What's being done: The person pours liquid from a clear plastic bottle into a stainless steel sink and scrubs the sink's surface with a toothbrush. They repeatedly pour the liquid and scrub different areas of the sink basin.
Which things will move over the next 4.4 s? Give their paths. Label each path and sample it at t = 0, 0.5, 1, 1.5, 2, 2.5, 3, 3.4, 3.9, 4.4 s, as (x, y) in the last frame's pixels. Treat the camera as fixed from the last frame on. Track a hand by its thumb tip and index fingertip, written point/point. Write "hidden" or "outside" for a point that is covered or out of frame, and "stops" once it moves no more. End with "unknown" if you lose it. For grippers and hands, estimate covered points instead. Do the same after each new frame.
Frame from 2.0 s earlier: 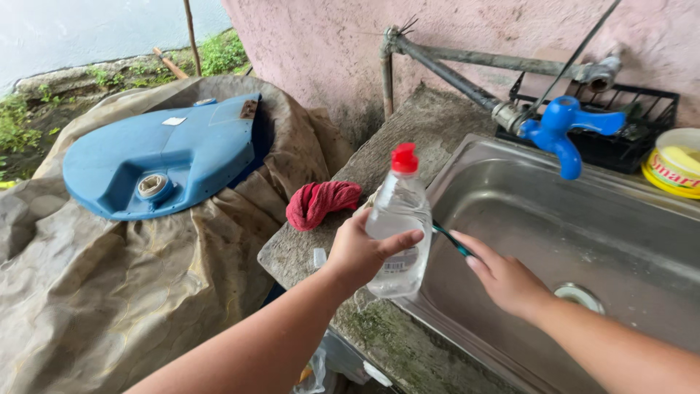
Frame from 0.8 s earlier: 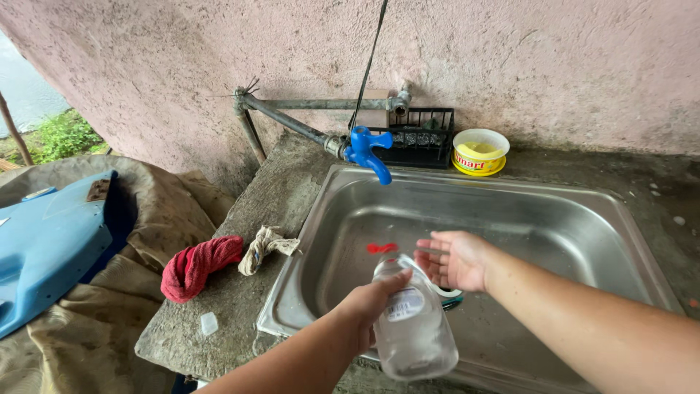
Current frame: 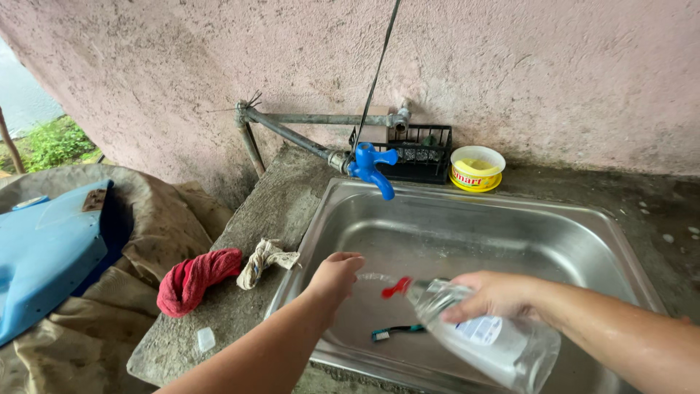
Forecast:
clear plastic bottle with red cap: (483, 331) (556, 318) (489, 308) (439, 298) (422, 270) (425, 258) (419, 296) (471, 299) (620, 342) outside
left hand: (362, 261)/(362, 260) (330, 252)/(336, 250) (293, 279)/(295, 273) (261, 293)/(267, 264) (249, 276)/(250, 246) (252, 278)/(250, 246) (255, 280)/(253, 246) (261, 292)/(254, 253) (319, 310)/(302, 270) (378, 321)/(358, 284)
right hand: (449, 314)/(449, 297) (503, 316)/(498, 279) (456, 308)/(435, 263) (413, 301)/(392, 260) (390, 283)/(386, 241) (389, 263)/(393, 224) (384, 292)/(379, 254) (441, 302)/(422, 263) (579, 334)/(533, 296) outside/(657, 288)

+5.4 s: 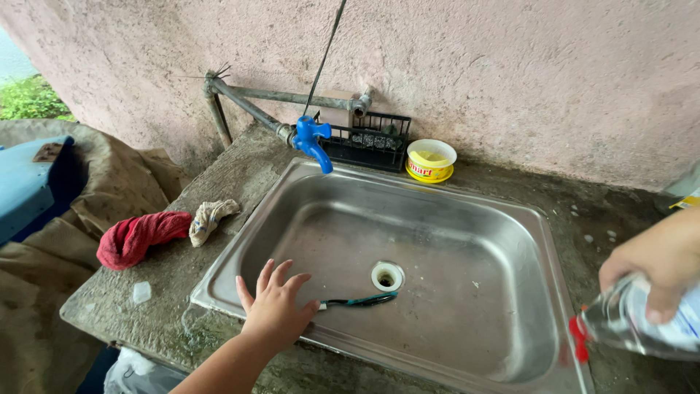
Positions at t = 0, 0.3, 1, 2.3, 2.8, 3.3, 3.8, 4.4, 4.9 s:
clear plastic bottle with red cap: (662, 322) (624, 226) (450, 172) (378, 264) (516, 345) (440, 305) (281, 255) (159, 267) (149, 293)
teal and black toothbrush: (358, 302) (358, 302) (358, 302) (358, 302) (358, 302) (358, 302) (358, 302) (347, 299) (359, 325)
left hand: (315, 307)/(304, 280) (306, 316)/(295, 285) (230, 336)/(217, 300) (249, 307)/(256, 292) (252, 310)/(257, 308) (239, 302)/(242, 294) (278, 294)/(252, 252) (198, 286)/(121, 241) (198, 302)/(114, 271)
right hand: (662, 315)/(615, 297) (605, 229)/(589, 212) (424, 175)/(414, 150) (353, 276)/(327, 259) (526, 325)/(483, 313) (425, 310)/(391, 292) (276, 261)/(278, 235) (353, 303)/(350, 291) (380, 336)/(353, 316)

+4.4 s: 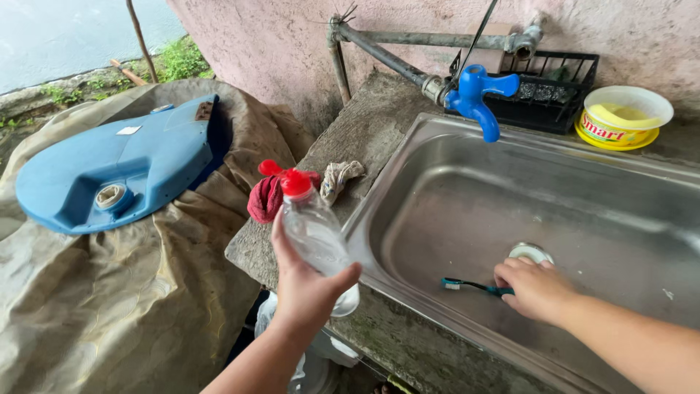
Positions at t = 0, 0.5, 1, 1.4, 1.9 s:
clear plastic bottle with red cap: (317, 241) (309, 268) (319, 264) stops
teal and black toothbrush: (489, 289) (513, 329) (406, 287) (379, 273) (377, 275)
left hand: (356, 268)/(281, 209) (355, 284)/(278, 240) (357, 282)/(294, 233) (352, 289)/(299, 229) (351, 292)/(298, 227)
right hand: (503, 299)/(499, 284) (551, 355)/(512, 321) (427, 293)/(397, 275) (407, 282)/(380, 267) (406, 290)/(382, 271)

